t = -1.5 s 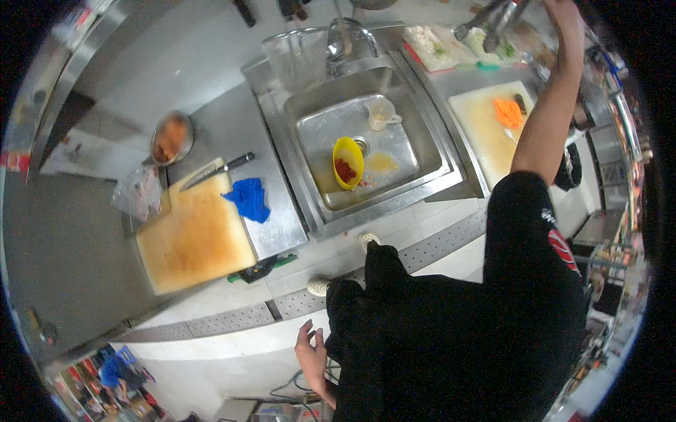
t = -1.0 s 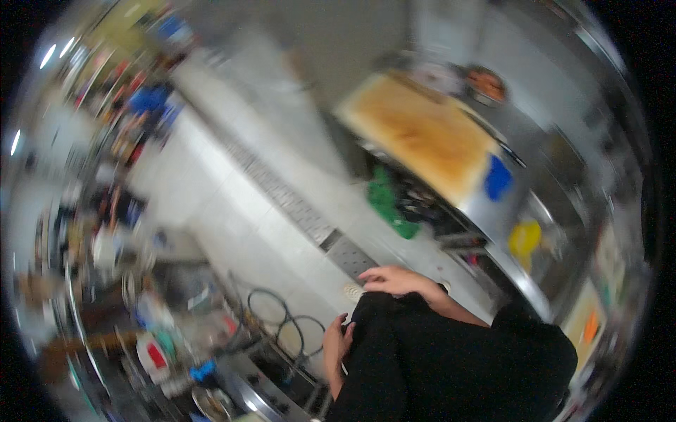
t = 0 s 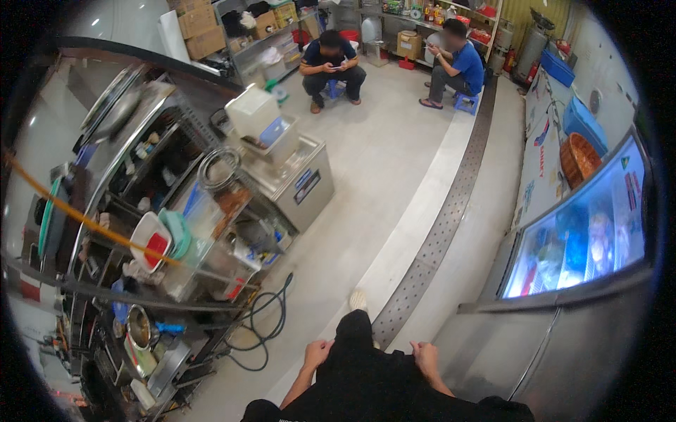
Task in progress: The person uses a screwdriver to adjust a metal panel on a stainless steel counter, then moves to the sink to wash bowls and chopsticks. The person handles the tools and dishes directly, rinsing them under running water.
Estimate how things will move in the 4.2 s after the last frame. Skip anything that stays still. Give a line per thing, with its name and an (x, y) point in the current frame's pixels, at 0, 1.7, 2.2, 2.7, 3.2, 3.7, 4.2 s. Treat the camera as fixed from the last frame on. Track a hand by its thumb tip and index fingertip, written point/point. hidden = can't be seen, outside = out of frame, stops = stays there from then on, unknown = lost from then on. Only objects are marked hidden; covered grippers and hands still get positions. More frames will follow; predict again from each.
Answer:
right hand: (410, 344)/(416, 352) (287, 88)/(288, 89) (241, 104)/(244, 103) (182, 160)/(185, 161) (127, 219)/(131, 220) (85, 272)/(86, 271) (72, 287)/(71, 284)

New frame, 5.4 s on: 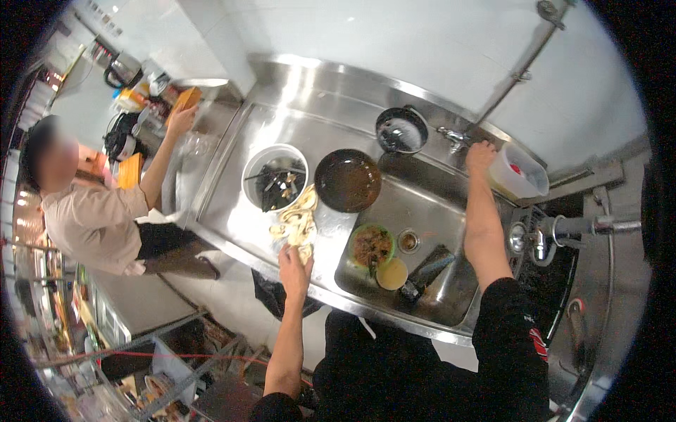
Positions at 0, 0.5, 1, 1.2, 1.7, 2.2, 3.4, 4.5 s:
oyster shell: (302, 251) (392, 244) (466, 238) (472, 237) (459, 239) hidden hidden hidden
oyster shells: (285, 232) (285, 232) (285, 232) (285, 232) (288, 234) (290, 230) (371, 252) (455, 241)
left hand: (308, 259)/(295, 248) (389, 251)/(379, 242) (453, 231)/(456, 222) (456, 232)/(455, 224) (284, 242)/(275, 237) (295, 240)/(277, 234) (289, 253)/(278, 252) (444, 233)/(449, 240)
right hand: (474, 148)/(480, 145) (409, 210)/(414, 212) (466, 229)/(457, 225) (461, 233)/(453, 231) (456, 238)/(449, 241) (529, 235)/(539, 230) (382, 244)/(382, 245) (470, 236)/(465, 228)

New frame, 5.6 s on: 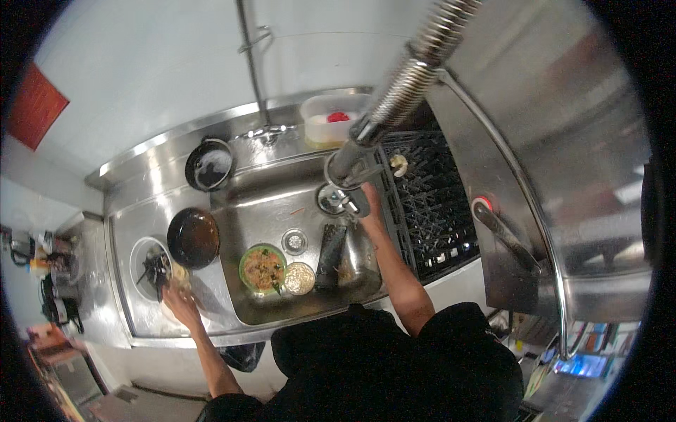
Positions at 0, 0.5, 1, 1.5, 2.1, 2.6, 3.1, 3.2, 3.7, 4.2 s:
oyster shells: hidden (392, 160) (402, 149) (402, 149) (402, 149) (402, 149) (402, 149) (402, 149) (402, 149) hidden
handful of oyster shells: (180, 283) (178, 283) (249, 255) (309, 225) (316, 237) (313, 220) (324, 220) (321, 227) (385, 193) (414, 154)
oyster shell: hidden hidden (181, 272) (181, 272) (181, 272) (181, 272) (181, 272) (181, 272) (186, 287) (317, 228)
left hand: (185, 289)/(172, 281) (184, 288)/(177, 285) (243, 253)/(241, 243) (292, 213)/(302, 212) (307, 216)/(315, 214) (305, 208)/(308, 202) (237, 256)/(235, 255) (206, 272)/(201, 274) (190, 281)/(182, 282) (305, 214)/(317, 215)
right hand: (349, 194)/(357, 184) (383, 137)/(394, 135) (339, 214)/(335, 210) (318, 212)/(314, 211) (312, 231)/(319, 224) (323, 220)/(324, 219) (328, 221)/(330, 218) (325, 222)/(326, 212) (391, 194)/(396, 182) (415, 156)/(421, 143)

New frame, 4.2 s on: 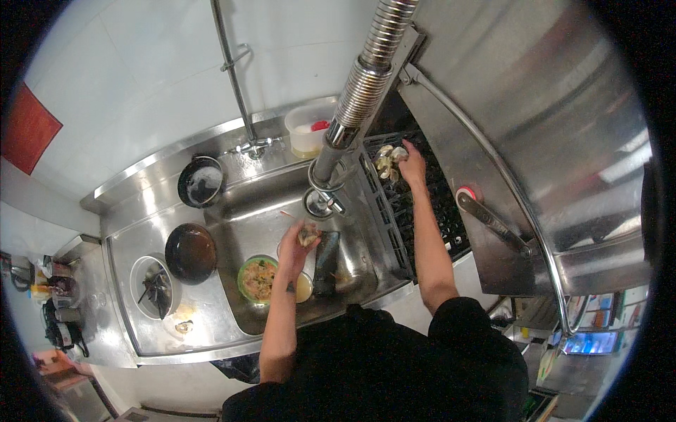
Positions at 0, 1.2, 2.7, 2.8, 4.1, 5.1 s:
small oyster shell: (184, 327) (184, 327) (315, 225) (314, 223) hidden hidden
left hand: (296, 222)/(308, 222) (224, 298)/(219, 293) (276, 259)/(273, 254) (265, 265)/(263, 261) (173, 301)/(171, 303) (166, 310)/(166, 312)
right hand: (399, 156)/(404, 143) (308, 220)/(303, 220) (322, 214)/(318, 212) (321, 215)/(317, 213) (366, 233)/(372, 223) (179, 288)/(179, 280)

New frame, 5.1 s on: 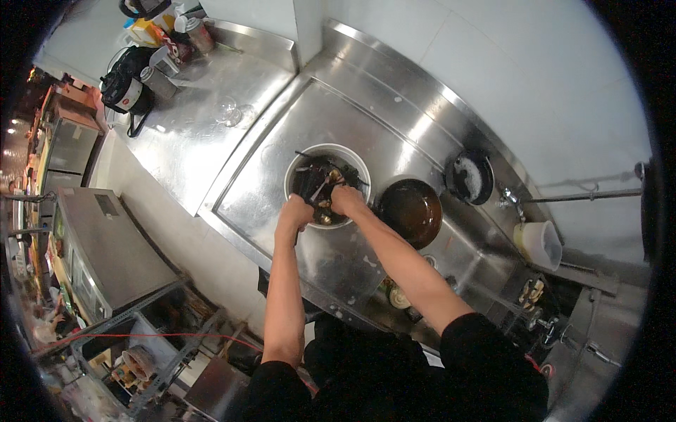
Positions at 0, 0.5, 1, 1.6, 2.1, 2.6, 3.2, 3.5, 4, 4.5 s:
bundle of black chopsticks: (312, 186) (341, 213) (485, 281) (489, 298) (496, 298) (478, 283) (482, 285) (476, 309) (469, 311) (483, 297)
left hand: (307, 211)/(300, 209) (319, 240)/(319, 252) (489, 285)/(475, 291) (504, 282)/(504, 280) (485, 307)/(479, 299) (451, 259)/(459, 269) (464, 268)/(467, 276) (485, 283)/(482, 283) (482, 275)/(480, 272) (480, 271)/(473, 266)
right hand: (336, 203)/(339, 194) (387, 229)/(394, 237) (455, 300)/(462, 294) (497, 286)/(493, 271) (492, 292)/(482, 282) (473, 275)/(471, 270) (470, 276)/(465, 280) (463, 302)/(458, 305) (451, 314)/(447, 314) (474, 306)/(469, 310)

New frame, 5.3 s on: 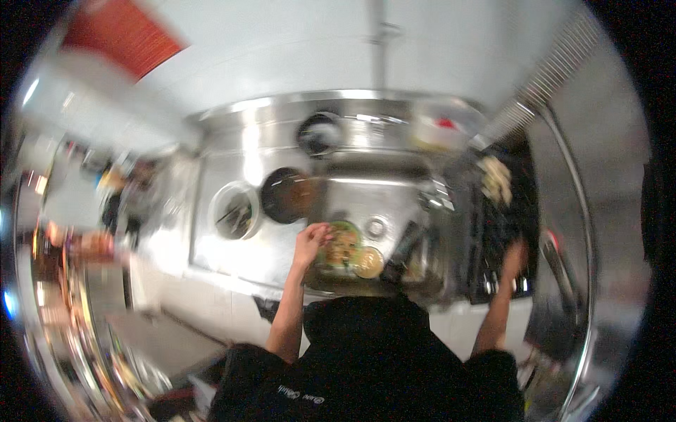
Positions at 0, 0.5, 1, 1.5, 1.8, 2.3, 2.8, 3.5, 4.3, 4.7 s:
bundle of black chopsticks: (235, 213) (243, 214) (242, 217) (223, 223) (233, 223) (231, 236) (225, 239) (238, 236) (235, 234) (235, 230)
left hand: (320, 227)/(324, 226) (250, 217)/(245, 222) (237, 228)/(236, 228) (223, 233)/(223, 236) (238, 228)/(245, 236) (235, 232)/(241, 239) (234, 242)/(238, 247) (249, 229)/(253, 235) (240, 228)/(249, 232) (237, 217)/(249, 221)
right hand: (511, 242)/(518, 234) (452, 251)/(454, 244) (257, 209)/(253, 195) (247, 199)/(250, 198) (249, 211)/(255, 210) (239, 223)/(253, 216) (259, 222)/(262, 211) (243, 235)/(249, 235) (248, 215)/(232, 190) (245, 233)/(244, 223)

